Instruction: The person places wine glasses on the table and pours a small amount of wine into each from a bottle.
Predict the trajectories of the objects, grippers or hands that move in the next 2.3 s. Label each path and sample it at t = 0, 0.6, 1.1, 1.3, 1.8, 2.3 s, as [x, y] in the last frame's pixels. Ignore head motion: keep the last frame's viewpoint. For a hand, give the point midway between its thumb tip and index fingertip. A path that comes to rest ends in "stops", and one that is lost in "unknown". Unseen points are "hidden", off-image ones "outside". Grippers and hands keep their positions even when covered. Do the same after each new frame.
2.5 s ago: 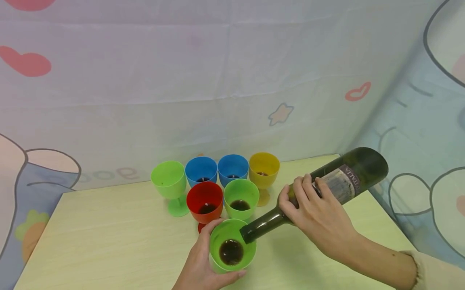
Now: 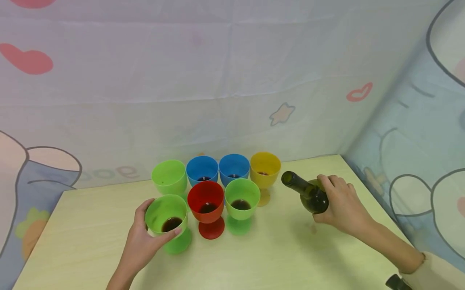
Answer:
dark green wine bottle: [312, 195] [320, 192] [318, 182] [316, 176] [311, 168] hidden
right hand: [310, 194] [309, 184] [310, 172] [310, 167] [306, 158] unknown

